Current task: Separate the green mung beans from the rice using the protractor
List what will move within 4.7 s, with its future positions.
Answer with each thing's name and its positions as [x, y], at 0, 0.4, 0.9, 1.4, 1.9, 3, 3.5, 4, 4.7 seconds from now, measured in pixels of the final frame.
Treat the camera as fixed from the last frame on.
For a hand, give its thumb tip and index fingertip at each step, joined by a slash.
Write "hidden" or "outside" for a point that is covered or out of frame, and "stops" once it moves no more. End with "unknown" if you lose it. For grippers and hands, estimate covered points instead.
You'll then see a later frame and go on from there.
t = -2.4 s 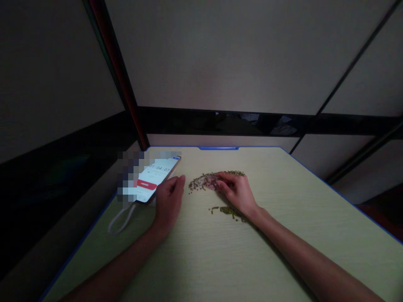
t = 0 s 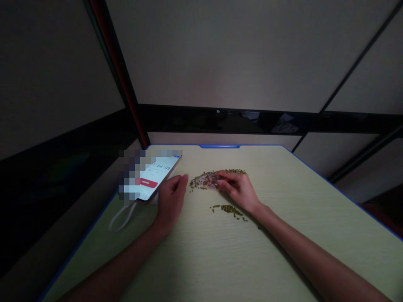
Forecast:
clear pink plastic protractor: [214, 182] [213, 183] [212, 183] [211, 184] [211, 185] [209, 220] [218, 208] [249, 193] [236, 224]
small cluster of green mung beans: [229, 210] [229, 210] [229, 210] [229, 210] [229, 210] [229, 222] [236, 228] [236, 228] [235, 239]
right hand: [219, 182]/[213, 178] [219, 183]/[212, 180] [218, 184]/[211, 179] [216, 184]/[209, 179] [215, 185]/[208, 180] [210, 216]/[206, 218] [220, 204]/[212, 199] [245, 191]/[254, 191] [236, 216]/[244, 221]

